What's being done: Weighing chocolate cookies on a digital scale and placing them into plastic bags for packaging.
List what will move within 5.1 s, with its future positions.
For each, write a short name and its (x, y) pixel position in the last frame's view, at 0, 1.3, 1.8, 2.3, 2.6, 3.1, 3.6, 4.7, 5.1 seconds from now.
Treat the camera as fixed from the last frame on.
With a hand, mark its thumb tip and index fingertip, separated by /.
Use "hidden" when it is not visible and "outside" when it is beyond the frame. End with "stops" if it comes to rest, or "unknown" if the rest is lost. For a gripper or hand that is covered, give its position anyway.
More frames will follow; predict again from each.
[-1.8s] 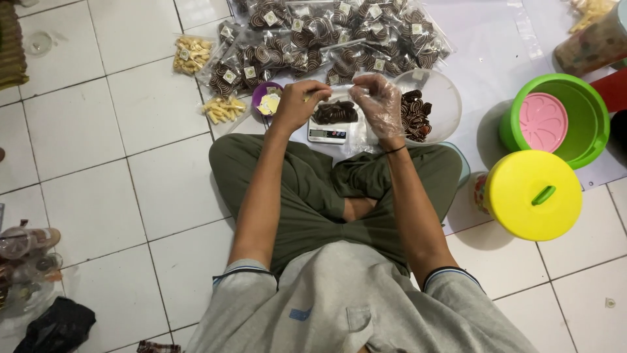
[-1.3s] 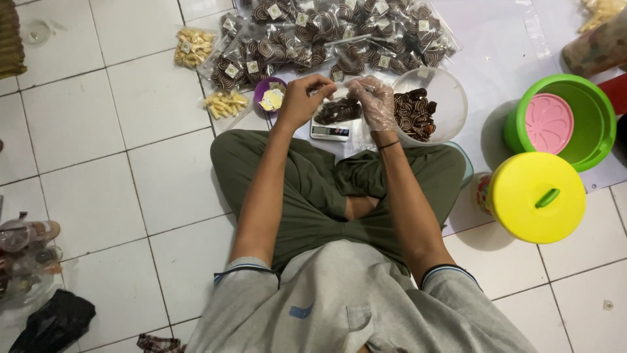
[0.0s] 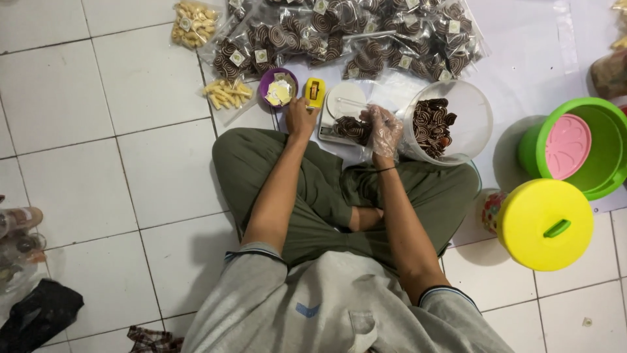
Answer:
left hand: (319, 109)/(308, 104) (318, 106)/(315, 109) (313, 113)/(314, 114) (313, 102)/(312, 106) (315, 102)/(313, 107) (315, 102)/(311, 105) (316, 107)/(312, 108) (341, 115)/(357, 106) (348, 111)/(357, 101)

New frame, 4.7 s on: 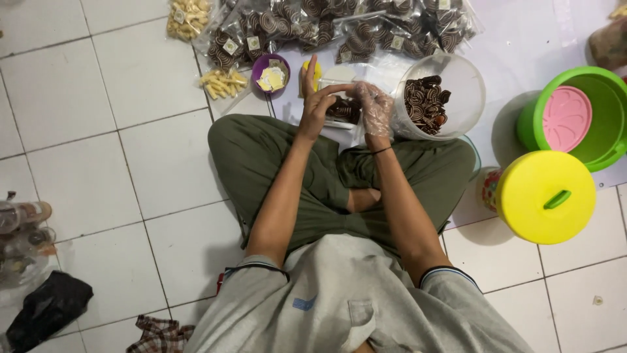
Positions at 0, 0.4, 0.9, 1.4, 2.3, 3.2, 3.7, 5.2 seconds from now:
clear plastic bag of chocolate cookies: (342, 104) (345, 109) (344, 111) (346, 106) (341, 113) (343, 112) (324, 95) (238, 1)
left hand: (334, 96)/(349, 87) (339, 91)/(348, 81) (348, 90)/(346, 81) (352, 91)/(343, 73) (349, 92)/(348, 87) (354, 105)/(347, 95) (321, 97)/(301, 93) (266, 18)/outside
right hand: (360, 85)/(352, 85) (360, 87)/(352, 89) (357, 91)/(352, 88) (351, 81)/(349, 80) (355, 87)/(357, 88) (354, 83)/(355, 87) (331, 103)/(341, 93) (315, 63)/(316, 54)

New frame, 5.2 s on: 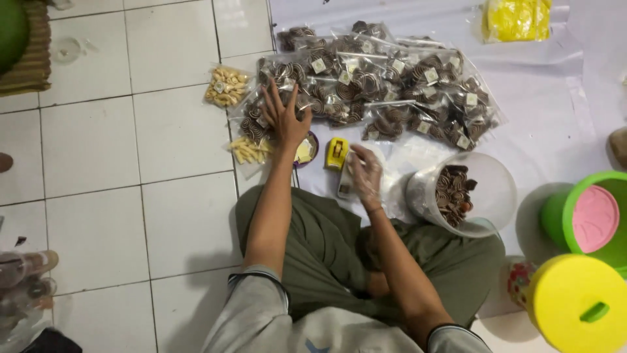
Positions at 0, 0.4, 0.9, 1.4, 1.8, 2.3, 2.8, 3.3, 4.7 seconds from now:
clear plastic packaging bag: hidden hidden hidden (398, 187) (415, 200) (425, 197) (414, 175) (402, 161) (418, 199)
left hand: (308, 106)/(296, 83) (365, 178)/(370, 171) (381, 205)/(386, 203) (394, 199)/(394, 202) (410, 188)/(409, 190) (413, 187)/(415, 192) (413, 186)/(405, 167) (396, 169)/(384, 148) (416, 192)/(410, 190)
right hand: (353, 153)/(353, 144) (388, 191)/(403, 172) (391, 199)/(408, 175) (422, 199)/(434, 178) (453, 204)/(458, 192) (459, 210)/(499, 172) (437, 194)/(435, 194) (456, 190)/(458, 192) (447, 186)/(464, 180)

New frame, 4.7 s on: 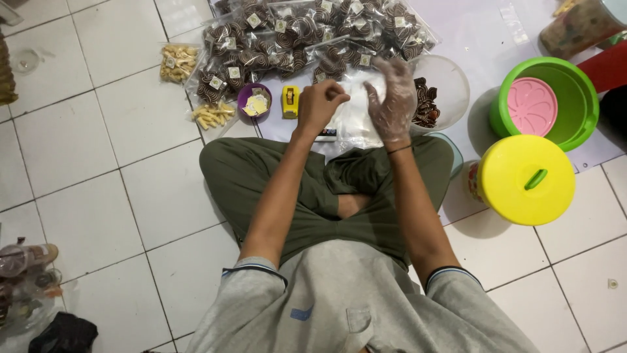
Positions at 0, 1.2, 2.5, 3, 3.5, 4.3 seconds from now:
clear plastic packaging bag: (353, 103) (360, 108) (361, 97) (349, 104) (354, 102) (361, 84)
left hand: (350, 96)/(344, 96) (342, 102)/(352, 108) (363, 97)/(358, 87) (350, 104)/(352, 99) (352, 100)/(357, 97) (358, 86)/(362, 79)
right hand: (368, 77)/(375, 62) (373, 108)/(374, 103) (391, 117)/(394, 100) (401, 105)/(395, 106) (396, 106)/(396, 109) (388, 106)/(387, 107)

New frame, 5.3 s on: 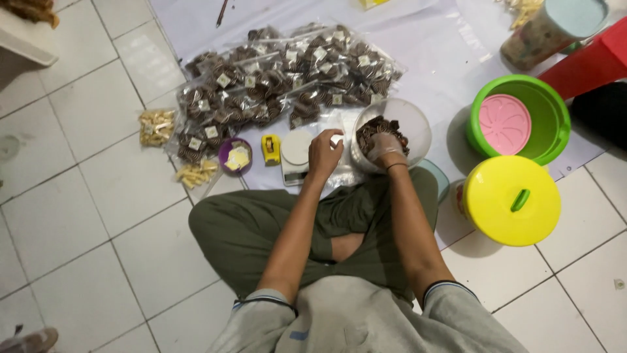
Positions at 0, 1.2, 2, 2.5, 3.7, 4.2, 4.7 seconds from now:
clear plastic packaging bag: (339, 145) (345, 142) (340, 139) (375, 121) (382, 128) (382, 129) (389, 131)
left hand: (340, 142)/(343, 135) (342, 141)/(346, 133) (330, 140)/(339, 116) (365, 121)/(376, 100) (367, 132)/(376, 110) (375, 141)/(382, 110) (383, 130)/(388, 108)
right hand: (371, 150)/(370, 149) (349, 119)/(354, 111) (341, 139)/(341, 124) (418, 108)/(413, 103) (394, 141)/(393, 140) (385, 123)/(390, 118) (400, 118)/(391, 111)

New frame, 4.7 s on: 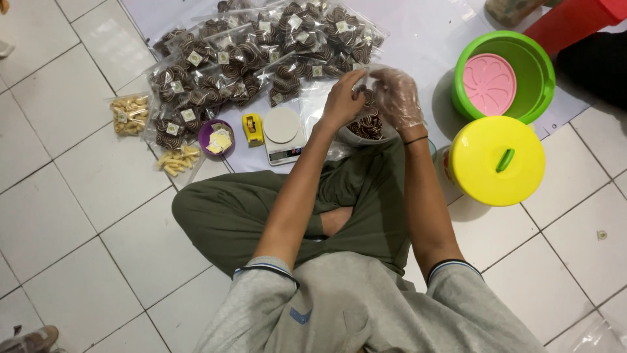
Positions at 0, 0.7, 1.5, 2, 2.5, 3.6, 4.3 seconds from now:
clear plastic packaging bag: (367, 96) (365, 91) (359, 89) (371, 94) (366, 98) (345, 60) (269, 106)
handful of striped chocolate cookies: hidden hidden (377, 95) (397, 69) (373, 90) hidden hidden
left hand: (362, 95)/(366, 72) (348, 98)/(358, 74) (346, 96)/(349, 74) (362, 98)/(363, 73) (364, 106)/(368, 73) (271, 93)/(264, 80) (219, 136)/(216, 126)
right hand: (377, 79)/(367, 73) (358, 130)/(355, 114) (376, 105)/(371, 98) (396, 68)/(401, 52) (367, 97)/(369, 78) (360, 41)/(360, 54) (283, 91)/(279, 91)

